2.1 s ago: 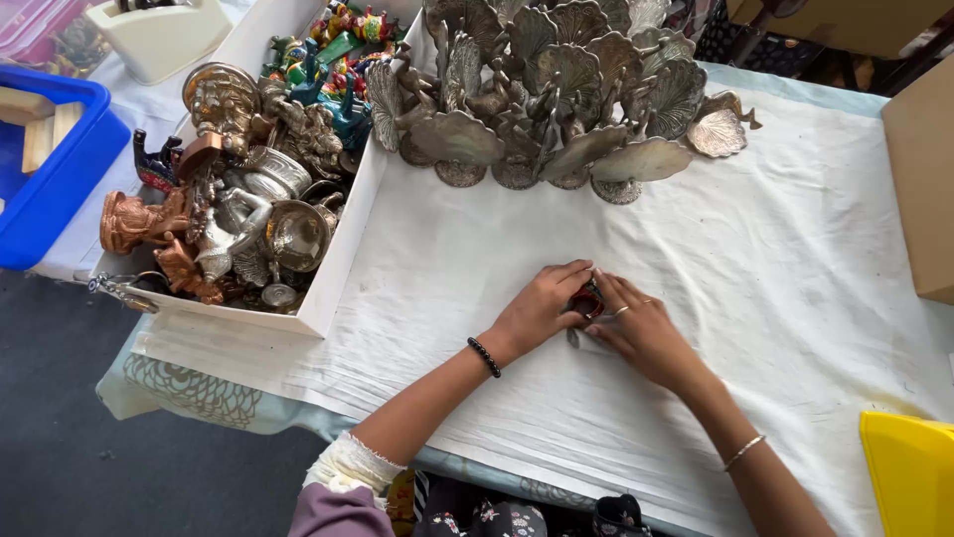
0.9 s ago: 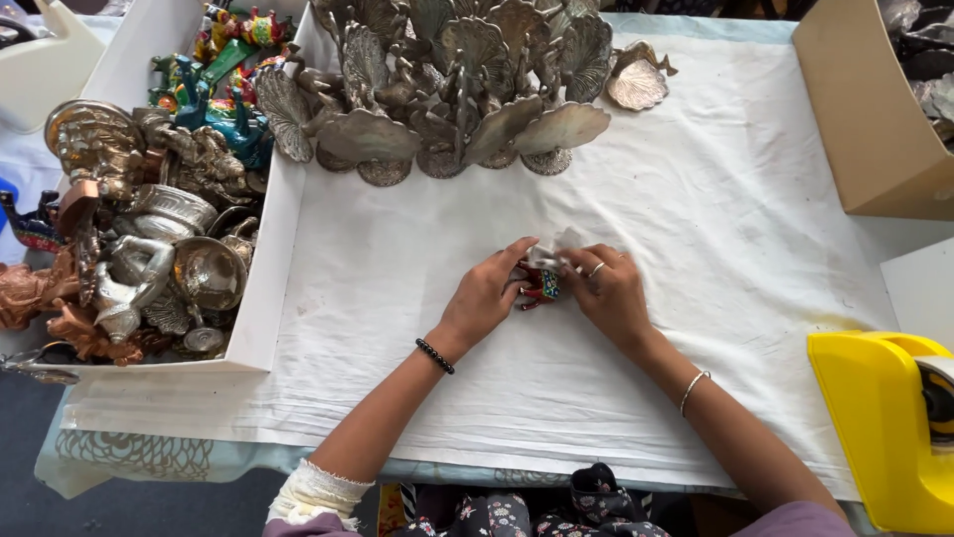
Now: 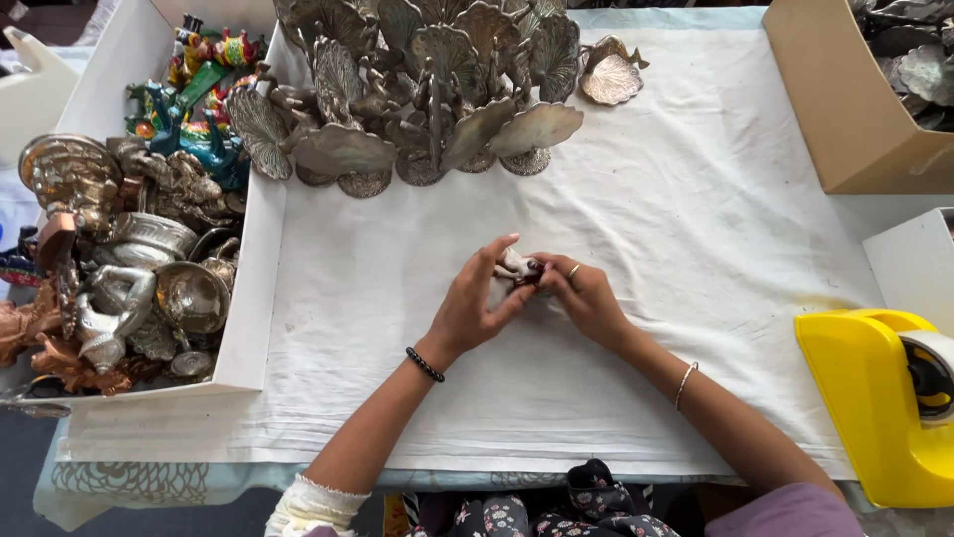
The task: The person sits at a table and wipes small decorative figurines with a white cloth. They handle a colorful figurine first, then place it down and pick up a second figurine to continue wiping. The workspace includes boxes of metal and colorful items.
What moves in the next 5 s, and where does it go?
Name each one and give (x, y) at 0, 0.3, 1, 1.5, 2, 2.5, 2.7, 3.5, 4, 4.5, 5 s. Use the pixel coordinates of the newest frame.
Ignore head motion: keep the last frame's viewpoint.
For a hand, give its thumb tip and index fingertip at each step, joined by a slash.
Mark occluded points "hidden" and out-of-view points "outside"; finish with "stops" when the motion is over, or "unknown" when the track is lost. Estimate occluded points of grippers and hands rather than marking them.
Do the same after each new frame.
small red painted camel figurine: (525, 273) (541, 286) (550, 261) (531, 276) (536, 284) (513, 272) (516, 268) (541, 280) (510, 285) (532, 273) (527, 286)
small white wiping cloth: (517, 264) (560, 294) (583, 248) (531, 261) (561, 260) (536, 288) (535, 283) (561, 287) (516, 248) (562, 278) (559, 305)
left hand: (528, 294)/(512, 235) (544, 320)/(541, 256) (540, 310)/(539, 277) (526, 293)/(529, 271) (523, 302)/(528, 253) (517, 276)/(516, 285) (526, 293)/(523, 297) (527, 303)/(533, 260) (512, 271)/(508, 305) (534, 300)/(509, 264) (531, 305)/(535, 252)
right hand: (541, 289)/(528, 263) (554, 266)/(550, 251) (592, 235)/(601, 226) (535, 299)/(522, 247) (559, 259)/(542, 252) (521, 317)/(522, 248) (525, 314)/(529, 239) (557, 254)/(546, 265) (521, 320)/(514, 261) (533, 292)/(534, 258) (540, 285)/(552, 289)

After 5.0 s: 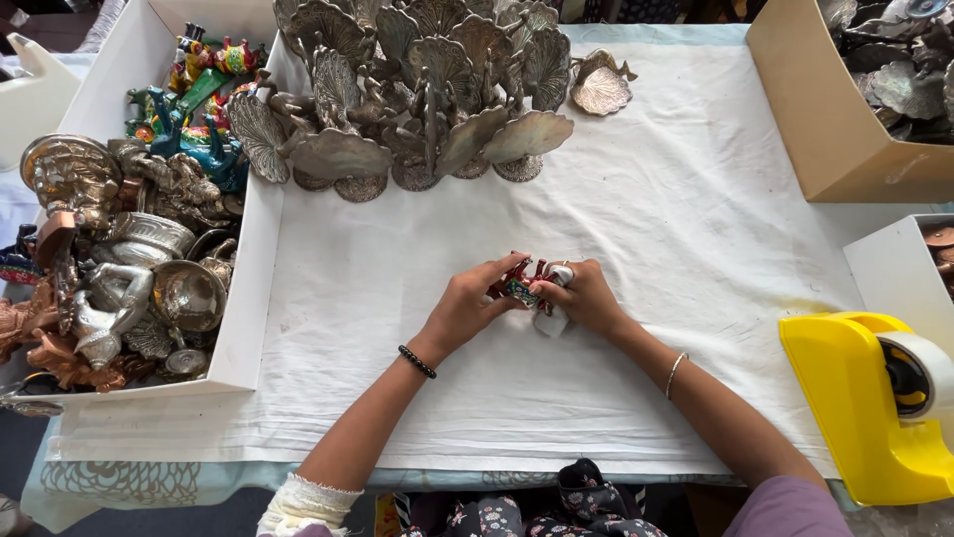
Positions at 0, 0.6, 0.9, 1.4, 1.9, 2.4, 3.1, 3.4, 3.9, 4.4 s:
small red painted camel figurine: (520, 286) (517, 255) (521, 269) (532, 260) (541, 267) (533, 270) (514, 291) (527, 283) (539, 274) (520, 259)
small white wiping cloth: (552, 306) (544, 306) (531, 248) (557, 269) (546, 297) (547, 301) (532, 298) (548, 289) (566, 298) (560, 254)
left hand: (524, 305)/(528, 253) (499, 263)/(507, 286) (500, 257)/(498, 294) (522, 284)/(513, 252) (536, 305)/(546, 269) (517, 276)/(518, 259) (496, 262)/(497, 265) (516, 279)/(513, 260) (516, 284)/(525, 253) (503, 266)/(505, 258)
right hand: (533, 286)/(545, 290) (562, 260)/(544, 285) (538, 284)/(536, 259) (534, 288)/(529, 249) (555, 249)/(540, 251) (561, 253)/(541, 253) (516, 317)/(501, 275) (542, 277)/(526, 264) (557, 247)/(530, 256) (574, 241)/(555, 236)

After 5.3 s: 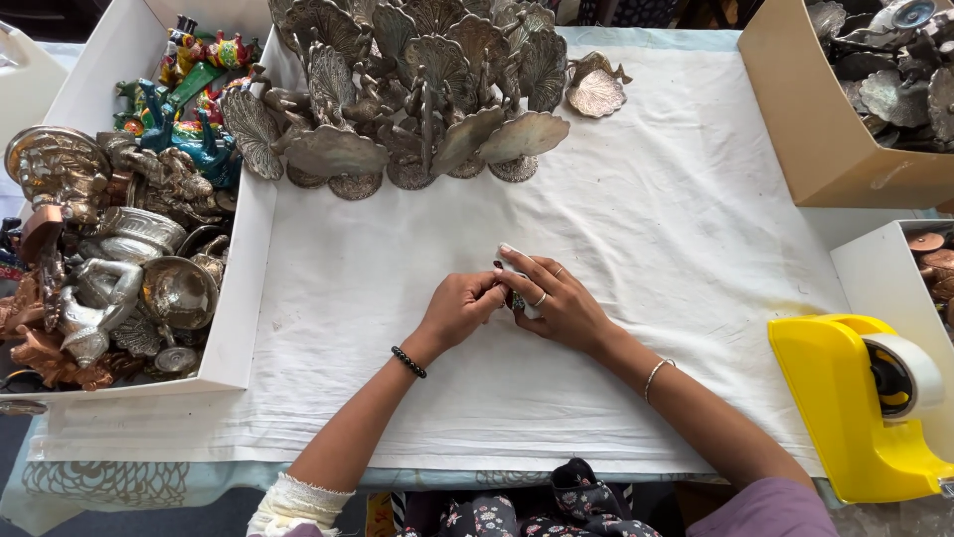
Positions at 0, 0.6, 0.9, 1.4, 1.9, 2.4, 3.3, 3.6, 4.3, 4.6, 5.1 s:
small red painted camel figurine: (511, 292) (512, 295) (514, 296) (512, 292) (510, 293) (513, 296) (512, 296) (513, 295) (514, 295) (514, 277) (526, 279)
small white wiping cloth: (513, 273) (521, 277) (521, 275) (517, 268) (517, 268) (521, 274) (520, 275) (521, 274) (521, 273) (512, 255) (541, 273)
left hand: (502, 287)/(505, 297) (513, 293)/(505, 304) (514, 293)/(507, 301) (515, 294)/(505, 302) (514, 295)/(504, 303) (509, 290)/(505, 304) (510, 291)/(507, 301) (511, 292)/(506, 301) (511, 287)/(506, 300) (511, 280)/(504, 277) (521, 302)/(518, 259)
right hand: (518, 313)/(496, 271) (515, 302)/(499, 269) (514, 300)/(499, 270) (518, 299)/(500, 272) (516, 300)/(500, 272) (514, 301)/(501, 270) (512, 300)/(500, 269) (512, 299)/(500, 269) (514, 298)/(499, 263) (527, 292)/(508, 244) (533, 270)/(522, 254)

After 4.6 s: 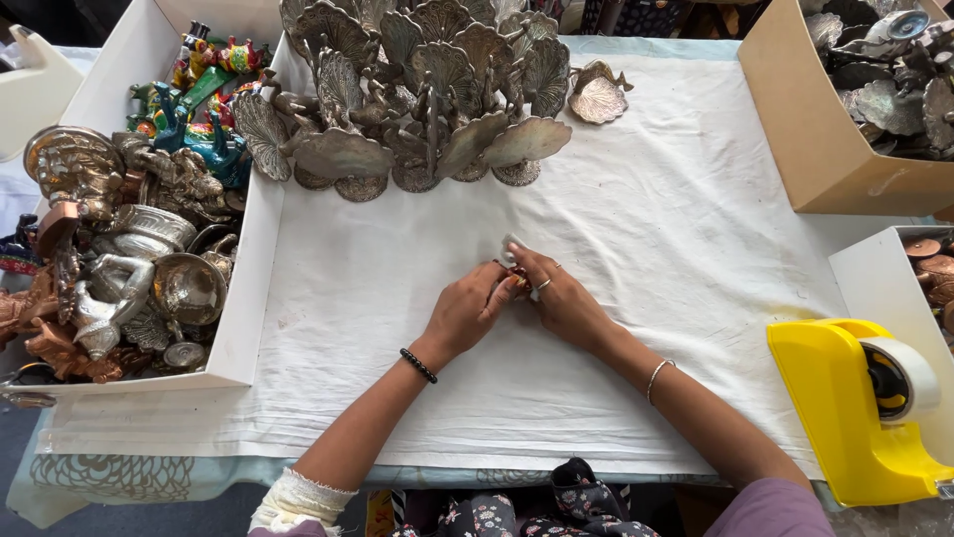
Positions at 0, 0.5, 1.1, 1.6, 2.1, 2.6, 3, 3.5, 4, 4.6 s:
small red painted camel figurine: (516, 279) (528, 280) (499, 283) (495, 280) (497, 279) (496, 279) (496, 278) (497, 278) (517, 272) (490, 280)
small white wiping cloth: (514, 257) (542, 275) (515, 256) (520, 260) (521, 259) (519, 260) (520, 258) (520, 260) (546, 282) (506, 278)
left hand: (513, 281)/(506, 279) (523, 303)/(520, 261) (510, 293)/(503, 246) (508, 284)/(500, 248) (510, 284)/(502, 248) (509, 285)/(501, 247) (510, 285)/(501, 247) (510, 286)/(499, 248) (513, 284)/(504, 266) (487, 272)/(490, 284)
right hand: (529, 294)/(511, 246) (535, 272)/(524, 256) (510, 308)/(502, 267) (512, 306)/(500, 265) (514, 303)/(500, 266) (514, 302)/(500, 266) (514, 303)/(500, 266) (514, 303)/(500, 266) (539, 275)/(528, 250) (500, 323)/(484, 280)

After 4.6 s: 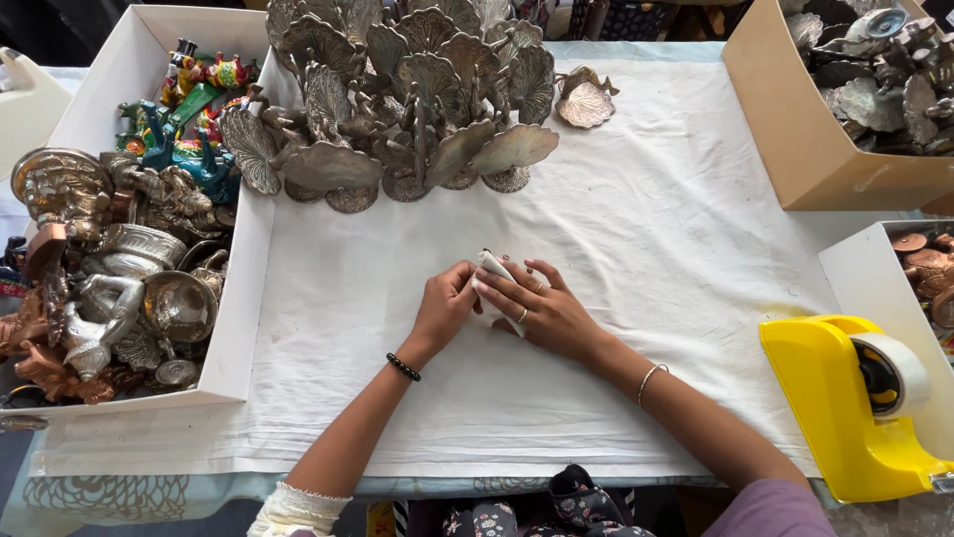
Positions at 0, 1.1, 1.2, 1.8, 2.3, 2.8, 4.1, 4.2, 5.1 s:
small red painted camel figurine: (483, 283) (524, 288) (524, 290) (489, 282) (511, 271) (509, 279) (523, 285) (517, 283) (503, 299)
small white wiping cloth: (498, 280) (548, 285) (549, 284) (509, 297) (526, 287) (546, 275) (581, 246) (592, 244) (523, 287)
left hand: (480, 276)/(483, 287) (513, 301)/(500, 276) (514, 301)/(500, 282) (477, 272)/(470, 311) (505, 289)/(487, 291) (492, 279)/(479, 300) (504, 282)/(503, 279) (498, 283)/(493, 279) (499, 288)/(497, 283)
right hand: (494, 326)/(476, 284) (532, 256)/(511, 264) (532, 258)/(512, 266) (532, 314)/(493, 270) (529, 295)/(510, 237) (562, 254)/(547, 244) (631, 226)/(585, 228) (652, 227)/(610, 218) (534, 273)/(534, 233)

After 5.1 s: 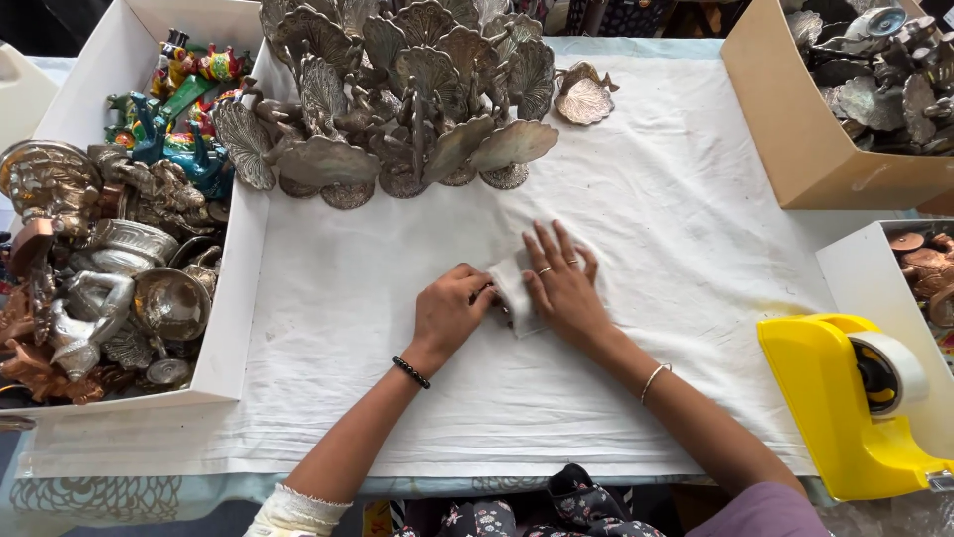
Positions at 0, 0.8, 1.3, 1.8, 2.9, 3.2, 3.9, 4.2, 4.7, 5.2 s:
small red painted camel figurine: (498, 301) (490, 285) (486, 275) (497, 293) (478, 276) (473, 271) (459, 248) (495, 307) (495, 307) (478, 278)
small white wiping cloth: (517, 288) (504, 312) (501, 290) (514, 274) (503, 286) (497, 279) (494, 267) (503, 290) (500, 288) (502, 275)
left hand: (493, 290)/(491, 285) (488, 303)/(490, 299) (485, 287)/(484, 282) (500, 295)/(493, 297) (476, 286)/(485, 279) (466, 266)/(461, 263) (460, 264)/(454, 264) (484, 297)/(486, 296) (483, 300)/(489, 301) (479, 282)/(476, 278)
right hand: (528, 274)/(527, 234) (498, 298)/(485, 258) (509, 302)/(501, 287) (498, 316)/(496, 256) (493, 324)/(489, 259) (491, 327)/(490, 260) (493, 323)/(486, 265) (497, 317)/(487, 266) (496, 315)/(493, 259) (495, 317)/(493, 257)

